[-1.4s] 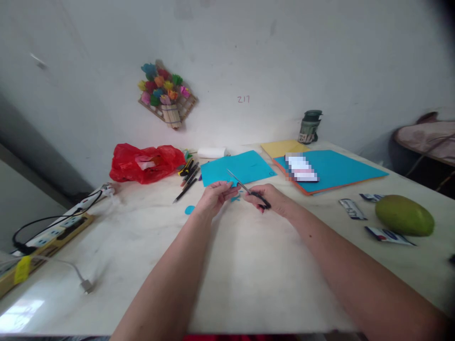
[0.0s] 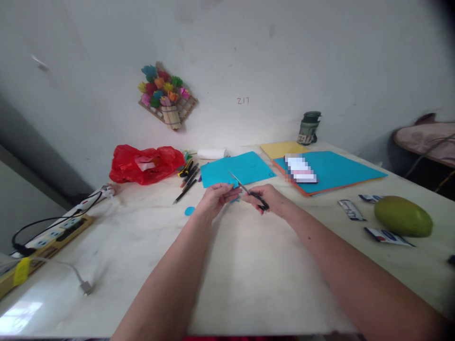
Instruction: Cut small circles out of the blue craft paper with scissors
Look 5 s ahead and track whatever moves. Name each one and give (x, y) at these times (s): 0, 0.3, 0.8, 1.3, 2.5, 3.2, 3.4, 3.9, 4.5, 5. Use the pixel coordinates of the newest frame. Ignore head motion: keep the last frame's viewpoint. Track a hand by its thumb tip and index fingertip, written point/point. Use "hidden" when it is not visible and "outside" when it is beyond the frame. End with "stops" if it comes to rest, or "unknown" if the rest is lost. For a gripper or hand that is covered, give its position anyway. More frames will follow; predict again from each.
small blue paper circle: (235, 186) (235, 186) (235, 190) (244, 202) (238, 189) stops
left hand: (232, 186)/(231, 188) (232, 186)/(231, 188) (235, 191)/(230, 189) (242, 205)/(240, 201) (238, 188)/(234, 190) (233, 186)/(231, 187) stops
right hand: (241, 198)/(245, 201) (241, 198)/(245, 200) (248, 195)/(250, 193) (248, 197)/(246, 188) (242, 195)/(246, 186) (245, 199)/(250, 203) (245, 198)/(251, 204) (244, 202)/(246, 204) stops

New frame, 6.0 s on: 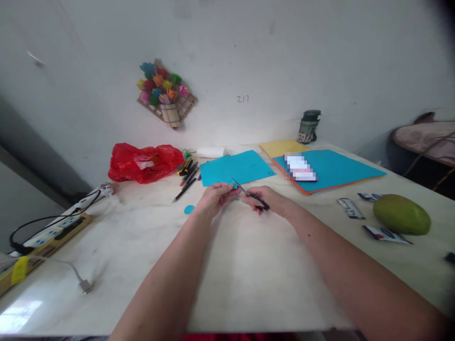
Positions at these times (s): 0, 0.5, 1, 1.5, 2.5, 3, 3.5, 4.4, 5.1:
black-handled scissors: (249, 193) (249, 193) (249, 192) (248, 192) (247, 192) (247, 191) (247, 191) (247, 191) (255, 182)
left hand: (233, 185)/(231, 187) (234, 185)/(231, 188) (234, 185)/(231, 187) (234, 185)/(230, 187) (234, 185)/(230, 187) (234, 185)/(231, 187) (235, 185)/(232, 187) (237, 185)/(233, 190) (240, 197)/(237, 196)
right hand: (241, 199)/(245, 202) (240, 199)/(245, 202) (241, 198)/(244, 201) (240, 199)/(243, 201) (240, 198)/(241, 200) (239, 198)/(242, 200) (239, 198)/(243, 200) (237, 198)/(241, 200) (247, 191)/(248, 184)

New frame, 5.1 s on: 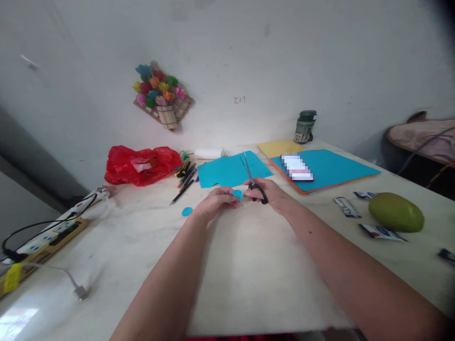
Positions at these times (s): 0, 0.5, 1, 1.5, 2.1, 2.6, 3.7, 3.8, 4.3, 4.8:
small blue paper circle: (237, 194) (241, 198) (241, 196) (241, 195) (240, 197) (240, 195) (239, 190) (236, 184) (234, 181) (241, 187)
left hand: (238, 198)/(235, 197) (239, 200)/(237, 198) (234, 193)/(237, 194) (238, 195)/(236, 196) (237, 195)/(235, 196) (235, 191)/(235, 196) (237, 191)/(235, 193) (233, 187)/(232, 188) (231, 185)/(232, 187) (237, 190)/(236, 192)
right hand: (244, 192)/(245, 185) (244, 197)/(243, 185) (244, 194)/(245, 183) (244, 193)/(245, 183) (242, 195)/(245, 185) (243, 192)/(245, 183) (241, 190)/(246, 181) (241, 187)/(247, 179) (241, 189)/(244, 178) (244, 187)/(247, 176)

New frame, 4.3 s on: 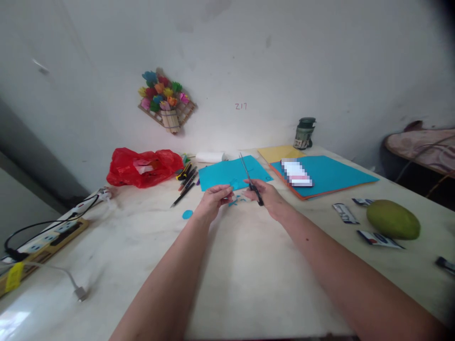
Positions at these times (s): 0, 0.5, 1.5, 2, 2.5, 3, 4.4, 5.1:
black-handled scissors: (251, 184) (256, 182) (247, 196) stops
small blue paper circle: (235, 185) (241, 191) (233, 190) (234, 190) (234, 192) stops
right hand: (242, 193)/(245, 182) (245, 192)/(247, 180) (242, 200)/(244, 206) (243, 202)/(243, 206) (243, 203)/(243, 206) (243, 204)/(244, 208) stops

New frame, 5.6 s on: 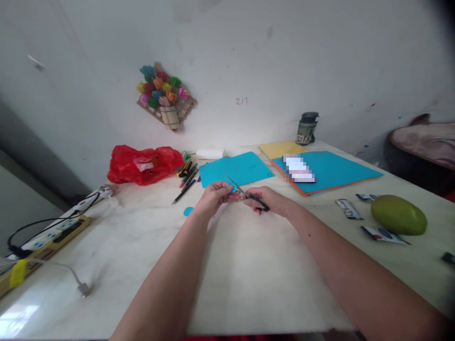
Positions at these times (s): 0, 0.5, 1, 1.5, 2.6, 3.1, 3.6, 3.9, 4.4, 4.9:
black-handled scissors: (247, 195) (247, 193) (246, 192) (247, 192) (251, 185) (252, 180) (252, 182) (251, 191) (251, 196) (249, 196)
small blue paper circle: (234, 189) (235, 188) (236, 188) (235, 187) (244, 202) (244, 197) (238, 188) (235, 186) (233, 189) (234, 190)
left hand: (235, 188)/(231, 189) (234, 187)/(230, 189) (235, 187)/(231, 189) (234, 186)/(230, 187) (245, 202)/(240, 200) (243, 195)/(241, 198) (237, 187)/(234, 188) (234, 185)/(231, 187) stops
right hand: (242, 202)/(245, 203) (241, 202)/(243, 201) (240, 200)/(243, 202) (240, 199)/(246, 202) (247, 200)/(245, 188) (245, 193)/(247, 181) (243, 192)/(247, 183) (245, 197)/(248, 198) (245, 202)/(248, 205) (245, 203)/(249, 206)

